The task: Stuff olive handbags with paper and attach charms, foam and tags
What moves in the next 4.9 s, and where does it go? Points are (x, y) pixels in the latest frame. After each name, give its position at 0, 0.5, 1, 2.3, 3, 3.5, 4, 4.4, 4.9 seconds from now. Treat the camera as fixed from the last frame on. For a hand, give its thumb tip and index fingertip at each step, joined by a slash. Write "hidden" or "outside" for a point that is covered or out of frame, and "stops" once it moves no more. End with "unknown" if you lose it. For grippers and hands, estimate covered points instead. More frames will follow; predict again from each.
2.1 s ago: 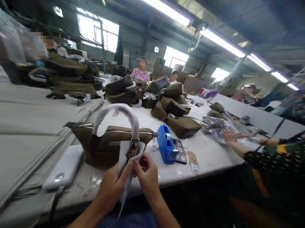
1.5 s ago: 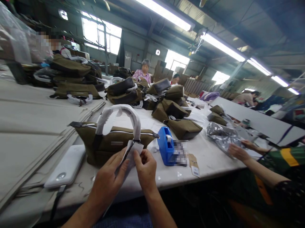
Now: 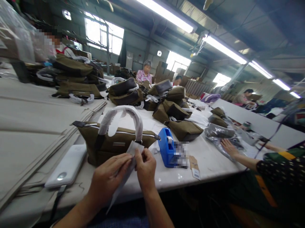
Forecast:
white foam sleeve: (129, 165) (125, 170) (128, 166) (126, 167) (126, 166) (129, 165) (128, 167) (129, 163) (122, 175)
left hand: (128, 161)/(131, 157) (135, 157)/(137, 157) (136, 158)/(133, 156) (135, 158)/(132, 156) (134, 159)/(133, 155) (136, 160)/(135, 156) (135, 157)/(134, 155) (138, 157)/(133, 158) (121, 161)/(125, 163)
right hand: (137, 149)/(139, 161) (137, 150)/(136, 159) (179, 147)/(179, 145) (163, 166)/(160, 171) (134, 148)/(143, 157) (138, 151)/(134, 153) (129, 176)/(130, 168) (124, 183)/(126, 177) (126, 176)/(125, 178)

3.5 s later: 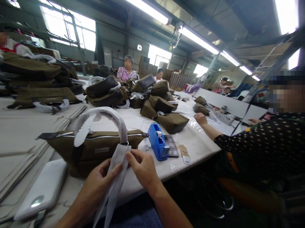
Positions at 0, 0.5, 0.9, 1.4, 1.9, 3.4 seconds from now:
white foam sleeve: (117, 171) (116, 172) (118, 168) (111, 182) (112, 179) (113, 180)
left hand: (124, 163)/(123, 159) (123, 160)/(122, 158) (126, 160)/(122, 162) (107, 168)/(114, 169) (112, 188)/(110, 181) (113, 189)/(112, 181)
right hand: (125, 153)/(122, 157) (119, 182)/(120, 173) (115, 190)/(116, 183) (115, 183)/(115, 185) (164, 143)/(163, 139) (117, 191)/(117, 197)

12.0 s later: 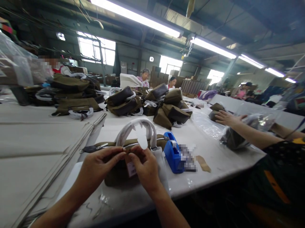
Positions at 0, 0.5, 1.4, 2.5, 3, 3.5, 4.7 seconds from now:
olive handbag: (128, 160) (128, 160) (128, 160) (128, 160) (130, 159) (128, 142) (124, 139)
brown barcode hang tag: (131, 166) (129, 165) (126, 163) (126, 165) (124, 173) (124, 173) hidden
left hand: (125, 154)/(123, 151) (125, 156)/(124, 153) (123, 156)/(125, 154) (121, 155)/(126, 157) (103, 158)/(84, 141) (113, 132)/(102, 124) (130, 134)/(132, 129)
right hand: (130, 155)/(131, 150) (131, 152)/(128, 152) (130, 152)/(127, 154) (129, 152)/(125, 155) (156, 155)/(158, 144) (137, 123)/(139, 114) (121, 140)/(116, 131)

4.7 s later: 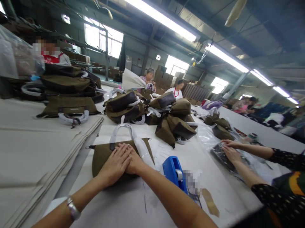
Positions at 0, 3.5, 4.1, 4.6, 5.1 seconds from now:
olive handbag: (122, 160) (210, 162) stops
olive handbag: (122, 102) (122, 102) (122, 102) (125, 140) (142, 189)

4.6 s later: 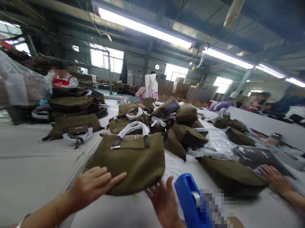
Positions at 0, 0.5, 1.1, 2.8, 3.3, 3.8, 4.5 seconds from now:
olive handbag: (129, 162) outside outside outside outside outside outside
coiled black shoulder strap: hidden hidden hidden hidden hidden (85, 214) outside
left hand: (107, 178)/(125, 172) outside outside unknown
right hand: (172, 177)/(150, 173) outside/(176, 213) outside unknown

